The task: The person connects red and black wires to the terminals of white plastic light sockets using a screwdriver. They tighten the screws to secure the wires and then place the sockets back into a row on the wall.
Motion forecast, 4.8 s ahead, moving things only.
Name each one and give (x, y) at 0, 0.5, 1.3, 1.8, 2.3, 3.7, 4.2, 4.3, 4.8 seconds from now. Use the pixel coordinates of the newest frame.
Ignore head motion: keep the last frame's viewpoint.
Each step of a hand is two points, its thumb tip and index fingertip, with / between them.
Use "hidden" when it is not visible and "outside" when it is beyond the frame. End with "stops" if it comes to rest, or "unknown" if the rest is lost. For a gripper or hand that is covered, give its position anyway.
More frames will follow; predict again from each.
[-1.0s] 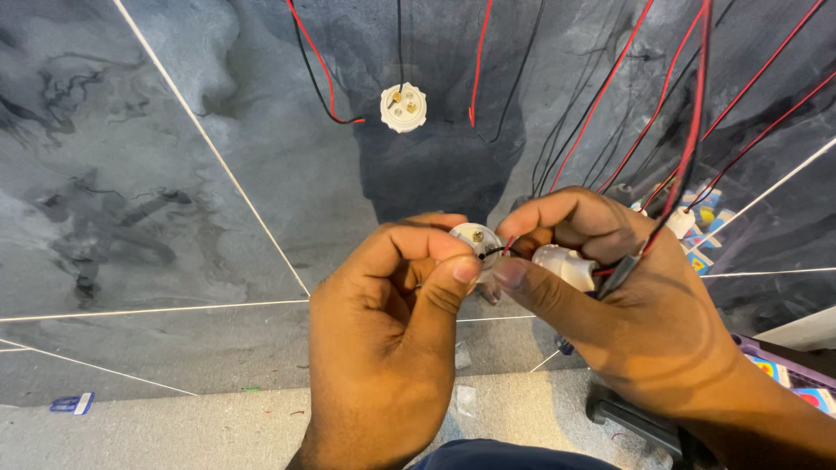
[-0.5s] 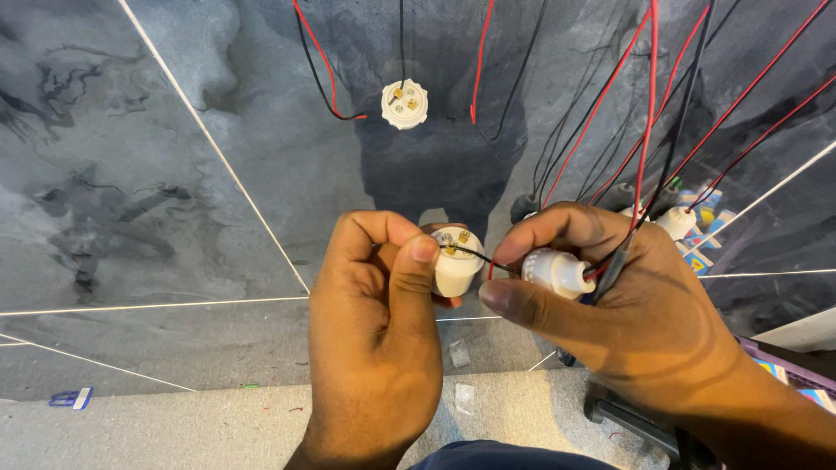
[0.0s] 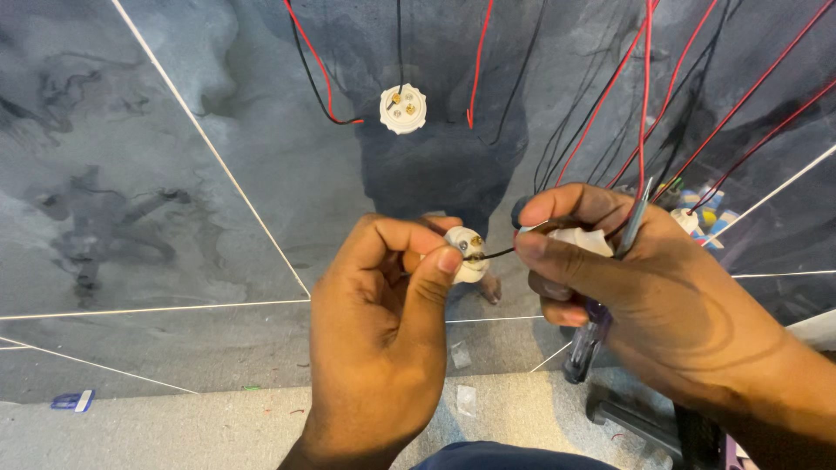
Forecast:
white light socket body: (466, 253) (453, 248) (480, 284) (487, 277) (476, 279) (446, 265) (446, 278) (446, 275) (462, 246)
white socket cap: (579, 245) (556, 242) (566, 252) (563, 242) (556, 238) (573, 257) (573, 272) (573, 272) (598, 245)
clear-handled tester screwdriver: (598, 311) (589, 312) (599, 281) (591, 314) (590, 320) (592, 356) (613, 274) (614, 271) (600, 346)
red and black wire pair: (656, 137) (635, 129) (625, 137) (636, 124) (666, 127) (628, 129) (619, 140) (621, 140) (648, 126)
left hand: (454, 256)/(450, 254) (430, 236)/(442, 243) (463, 263)/(468, 267) (464, 249)/(483, 249) (463, 247)/(466, 252) (477, 251)/(481, 260) (487, 255)/(484, 270) (485, 254)/(483, 265) (488, 265)/(470, 199)
right hand: (537, 243)/(535, 239) (532, 268)/(518, 241) (518, 264)/(524, 254) (563, 210)/(537, 223) (530, 259)/(538, 227) (515, 276)/(532, 275) (505, 286)/(507, 284) (507, 286)/(513, 283) (541, 254)/(536, 253)

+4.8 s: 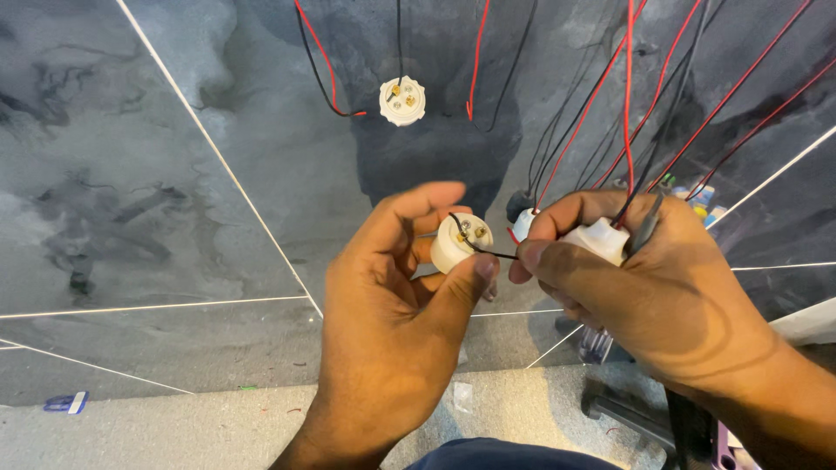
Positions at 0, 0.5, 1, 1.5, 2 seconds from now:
white light socket body: (461, 243) (472, 256) (474, 262) (468, 264) (470, 268)
white socket cap: (596, 243) (586, 261) (587, 262) (585, 261) (581, 265)
clear-handled tester screwdriver: (598, 342) (607, 351) (605, 357) stops
red and black wire pair: (645, 124) (631, 126) (627, 127) stops
left hand: (487, 261)/(469, 196) (492, 278)/(492, 226) (497, 282)/(490, 231) stops
right hand: (539, 252)/(534, 251) (533, 290)/(531, 285) (538, 282)/(527, 275) (541, 285)/(527, 283) (534, 291)/(529, 287)

